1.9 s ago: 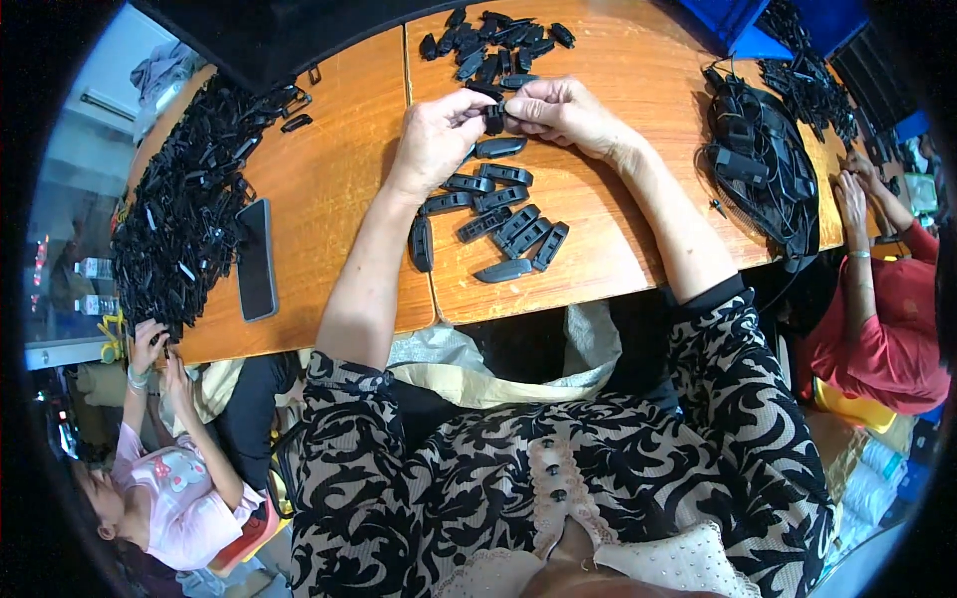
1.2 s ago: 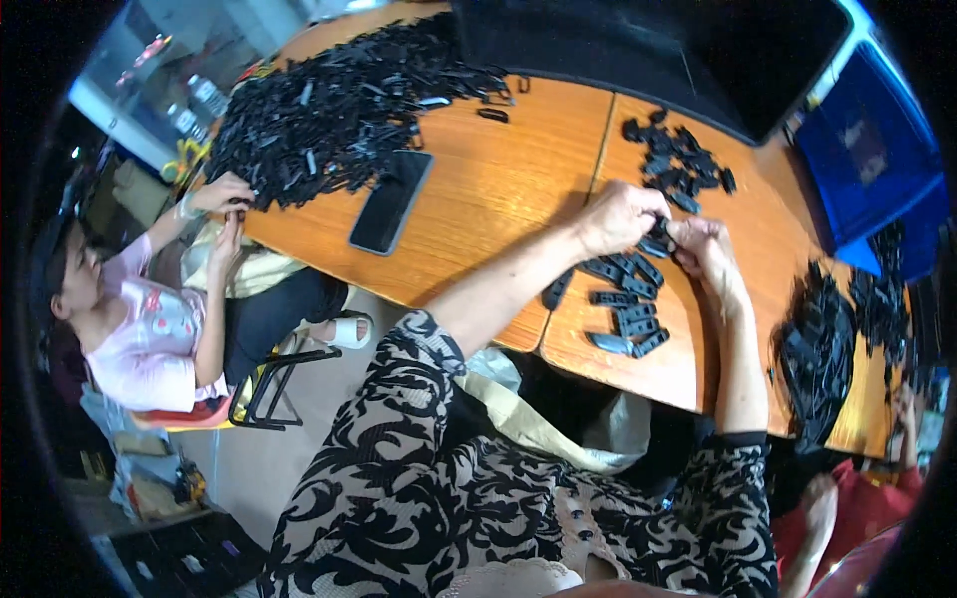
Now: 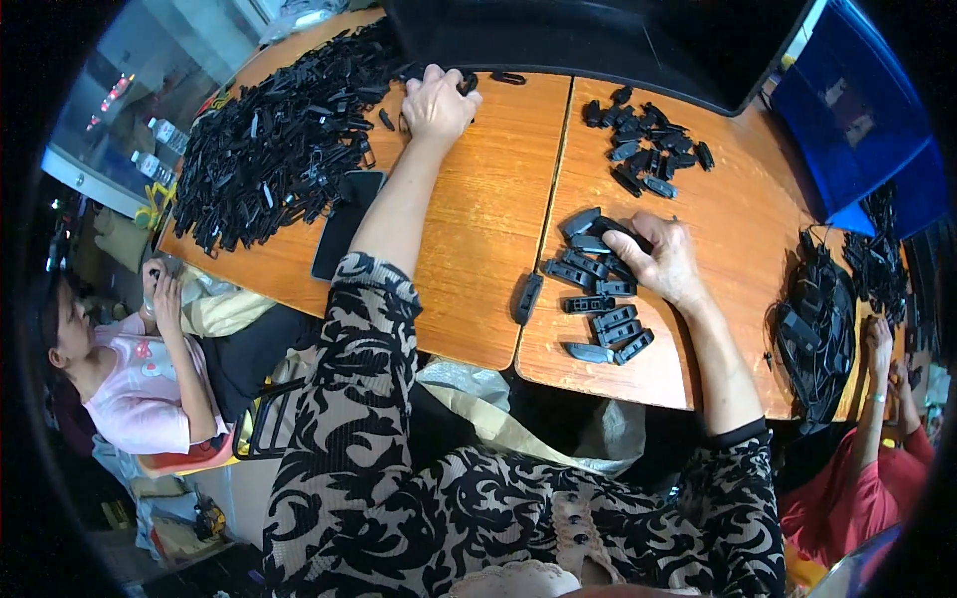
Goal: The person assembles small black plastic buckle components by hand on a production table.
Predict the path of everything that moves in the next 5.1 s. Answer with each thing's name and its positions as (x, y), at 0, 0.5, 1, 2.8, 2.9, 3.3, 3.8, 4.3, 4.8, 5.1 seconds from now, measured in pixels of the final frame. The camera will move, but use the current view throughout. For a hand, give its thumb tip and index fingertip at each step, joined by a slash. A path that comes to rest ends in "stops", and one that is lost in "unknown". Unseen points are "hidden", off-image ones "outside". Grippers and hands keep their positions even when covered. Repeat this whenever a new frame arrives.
black plastic buckle: hidden hidden hidden hidden hidden hidden hidden hidden (599, 176) (619, 198)
left hand: (473, 92)/(458, 82) (556, 126)/(545, 126) (681, 160)/(667, 150) (604, 145)/(625, 138) (614, 159)/(636, 152) outside/(734, 593) (610, 240)/(636, 209) (600, 171)/(608, 161) (590, 184)/(591, 169) (612, 216)/(618, 191)
right hand: (608, 237)/(628, 243) (594, 232)/(616, 238) (675, 188)/(680, 184) (666, 207)/(675, 204) (668, 206)/(677, 202) (671, 195)/(676, 193) (637, 201)/(645, 197) (673, 194)/(681, 187) (644, 216)/(655, 199) (637, 197)/(635, 197)

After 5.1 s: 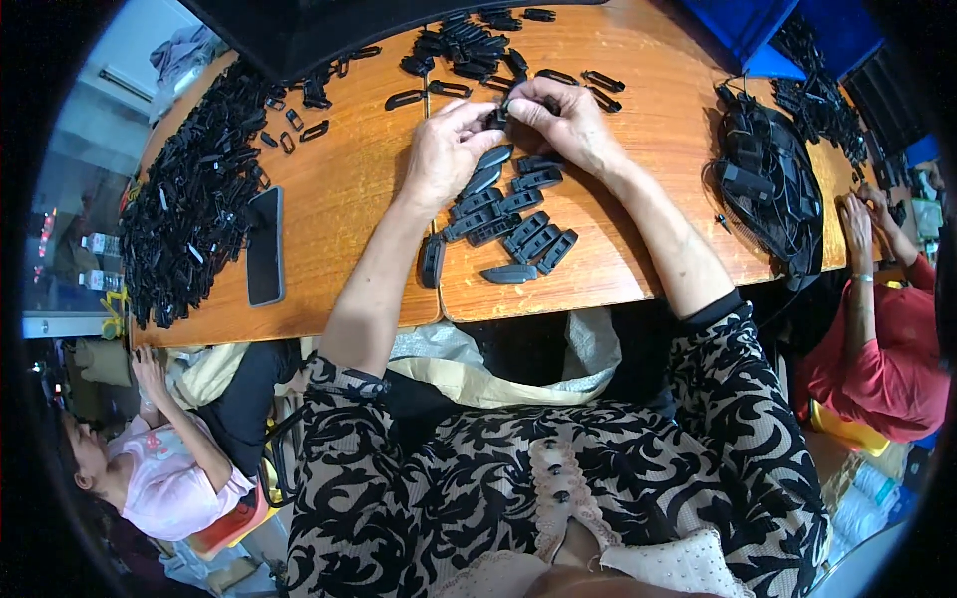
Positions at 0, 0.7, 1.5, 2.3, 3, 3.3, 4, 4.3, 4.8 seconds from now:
black plastic buckle: (499, 117) (504, 125) (529, 133) hidden hidden hidden hidden hidden hidden
black plastic buckle: hidden hidden hidden hidden (477, 108) (478, 115) (481, 124) (502, 130) (502, 133)
left hand: (501, 136)/(498, 111) (505, 136)/(513, 112) (447, 92)/(451, 75) (470, 86)/(481, 70) (471, 115)/(480, 95) (474, 122)/(485, 98) (474, 131)/(498, 94) (491, 135)/(523, 89) (486, 137)/(515, 95)
right hand: (514, 108)/(515, 109) (509, 121)/(522, 137) (497, 142)/(535, 152) (560, 87)/(564, 89) (558, 96)/(582, 92) (567, 83)/(585, 91) (552, 97)/(559, 82) (522, 111)/(525, 94) (514, 121)/(509, 105)

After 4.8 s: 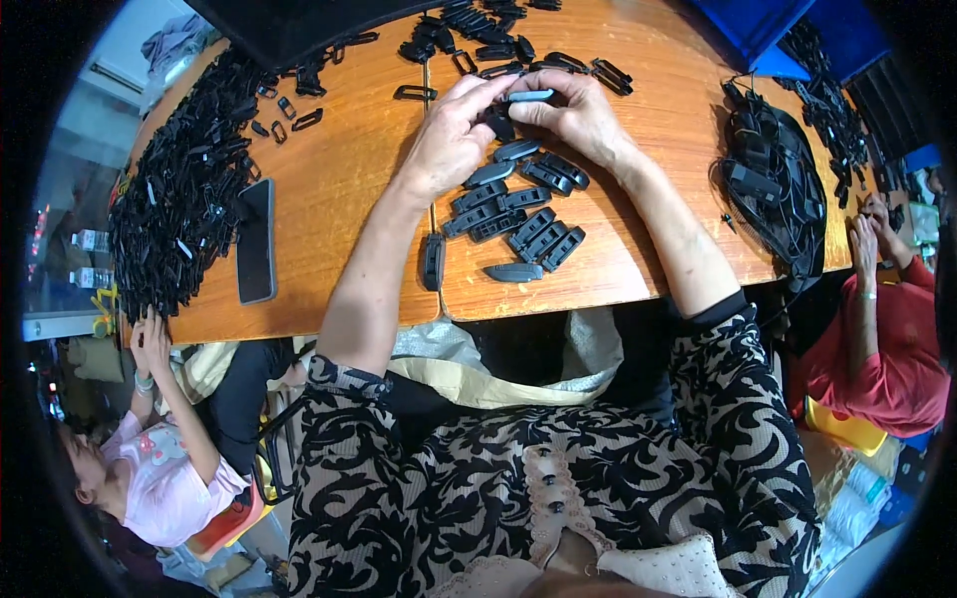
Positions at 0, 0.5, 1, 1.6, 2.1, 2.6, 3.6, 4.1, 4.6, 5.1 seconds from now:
black plastic buckle: (499, 124) (490, 98) (489, 90) (466, 92) (465, 91) (485, 113) (510, 123) (496, 124) (502, 123) (457, 136)
left hand: (483, 128)/(515, 85) (483, 103)/(499, 85) (487, 95)/(489, 77) (473, 95)/(482, 83) (470, 103)/(478, 83) (482, 111)/(490, 101) (502, 127)/(512, 114) (486, 119)/(499, 110) (493, 119)/(501, 100) (439, 93)/(452, 71)
right hand: (513, 112)/(508, 95) (519, 98)/(506, 101) (529, 76)/(509, 81) (522, 82)/(509, 92) (520, 88)/(523, 108) (529, 80)/(527, 82) (530, 101)/(535, 127) (503, 117)/(517, 139) (505, 125)/(511, 136) (497, 100)/(499, 78)

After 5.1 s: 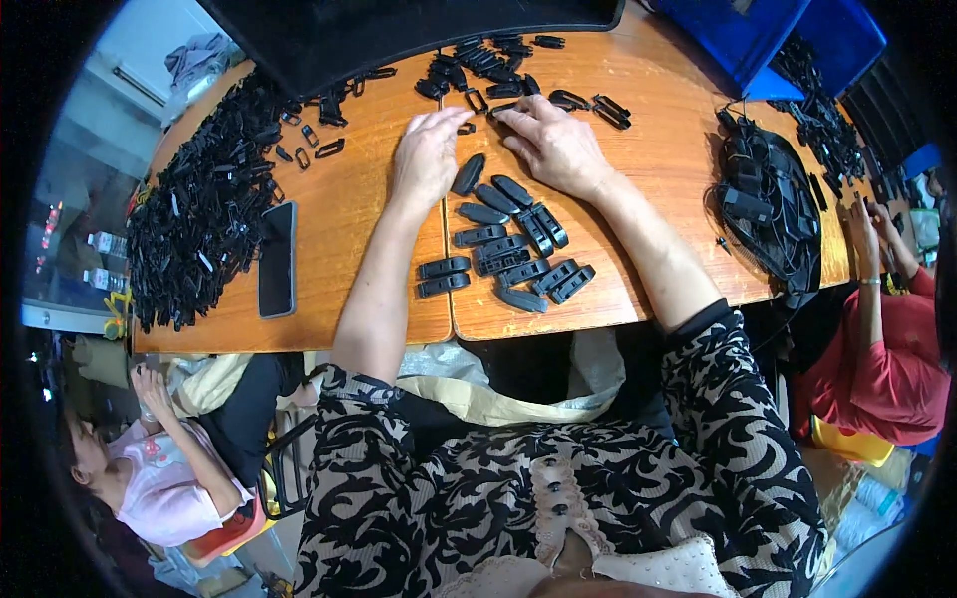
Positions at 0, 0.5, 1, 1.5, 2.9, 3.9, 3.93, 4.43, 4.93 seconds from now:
black plastic buckle: hidden (502, 99) (494, 125) (509, 135) (507, 135) (510, 179) stops
black plastic buckle: hidden hidden hidden hidden hidden (533, 110) (532, 113) (520, 143) (520, 144)
left hand: (448, 130)/(460, 110) (497, 99)/(501, 83) (491, 145)/(488, 116) (505, 154)/(503, 129) (514, 150)/(520, 124) (511, 109)/(525, 98) (511, 114)/(522, 103) (506, 144)/(516, 129) (503, 148)/(514, 130)
right hand: (501, 138)/(503, 117) (537, 123)/(537, 117) (525, 127)/(530, 135) (524, 130)/(525, 147) (517, 136)/(528, 155) (555, 142)/(563, 134) (555, 141)/(562, 134) (532, 119)/(531, 118) (531, 135)/(536, 147)

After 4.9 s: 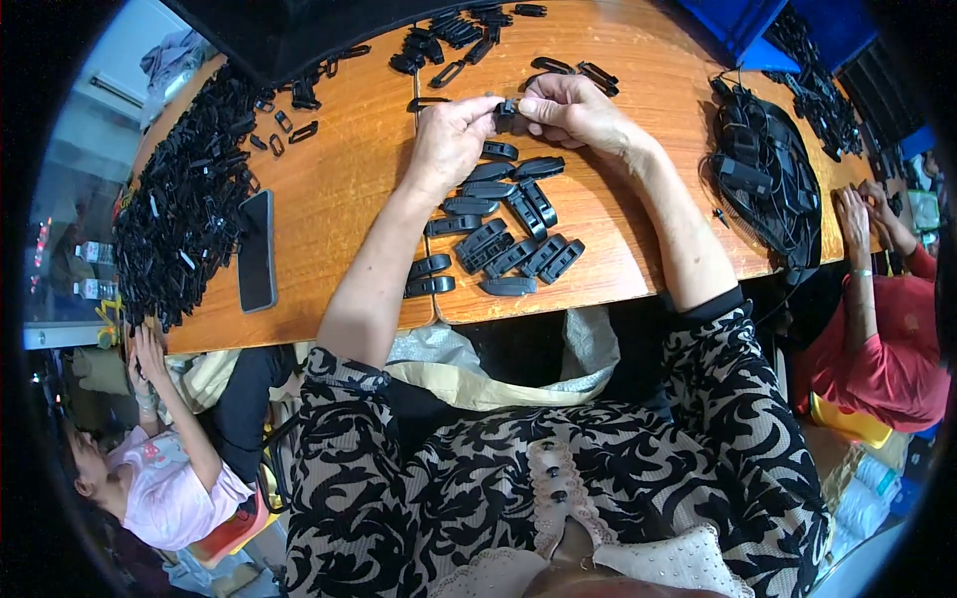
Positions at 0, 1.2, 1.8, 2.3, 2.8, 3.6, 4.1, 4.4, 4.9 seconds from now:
black plastic buckle: (508, 286) (508, 286) (524, 307) (527, 291) hidden hidden hidden hidden hidden
black plastic buckle: (562, 260) (562, 260) (573, 291) (551, 303) stops
black plastic buckle: (543, 254) (543, 254) (566, 270) (569, 254) hidden hidden hidden hidden hidden
black plastic buckle: (511, 256) (511, 256) (527, 275) (529, 258) hidden hidden hidden hidden hidden
black plastic buckle: (489, 251) (489, 251) (501, 276) (504, 258) hidden hidden hidden hidden hidden
black plastic buckle: (480, 238) (480, 238) (483, 273) (487, 254) hidden hidden hidden hidden hidden
black plastic buckle: (505, 112) (501, 115) (384, 229) (384, 229) hidden hidden hidden hidden hidden
black plastic buckle: hidden hidden (401, 72) hidden hidden (476, 114) (484, 120) (477, 136) (485, 173)
left hand: (489, 118)/(500, 100) (496, 115)/(513, 99) (396, 79)/(400, 62) (412, 88)/(393, 68) (444, 77)/(435, 64) (485, 125)/(483, 102) (486, 135)/(490, 110) (466, 156)/(465, 129) (420, 69)/(412, 57)
right hand: (517, 103)/(523, 116) (508, 115)/(522, 125) (457, 139)/(485, 134) (461, 88)/(458, 73) (478, 96)/(496, 92) (492, 109)/(508, 124) (487, 121)/(506, 140) (497, 96)/(521, 101) (515, 96)/(526, 77)

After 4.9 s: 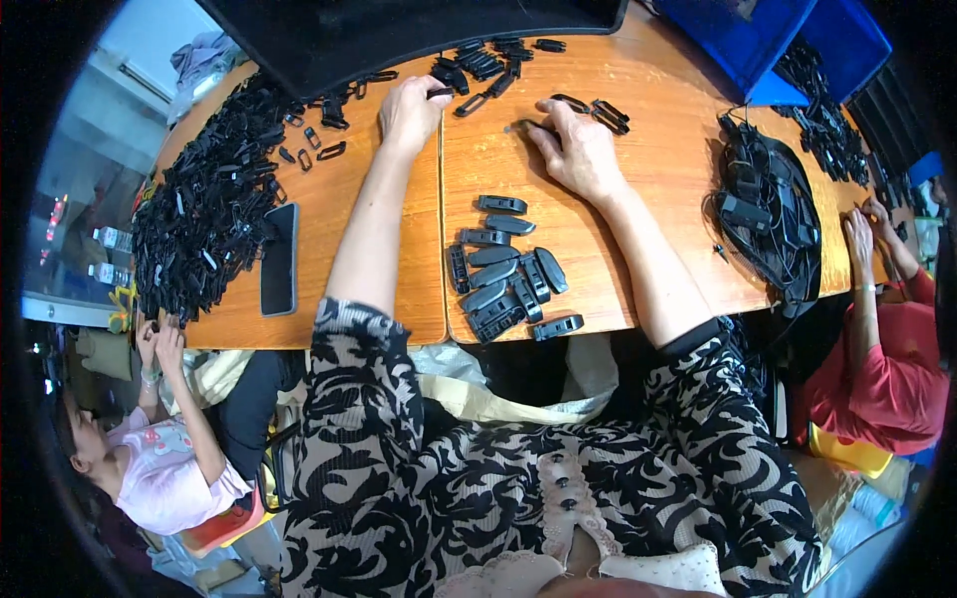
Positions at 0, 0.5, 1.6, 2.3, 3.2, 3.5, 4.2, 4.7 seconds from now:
black plastic buckle: (440, 93) (480, 147) (494, 152) (512, 151) hidden hidden (511, 189) (511, 189)
black plastic buckle: hidden hidden hidden hidden (451, 83) (460, 113) (493, 140) (486, 136)
left hand: (445, 97)/(438, 85) (490, 162)/(503, 112) (493, 163)/(506, 126) (509, 163)/(515, 125) (424, 92)/(452, 63) (457, 131)/(471, 106) (486, 141)/(491, 122) (485, 147)/(495, 119)
right hand: (533, 130)/(544, 112) (502, 152)/(506, 158) (501, 148)/(523, 167) (515, 149)/(511, 164) (521, 135)/(527, 120) (535, 133)/(532, 120) (516, 138)/(517, 151) (510, 140)/(507, 155)

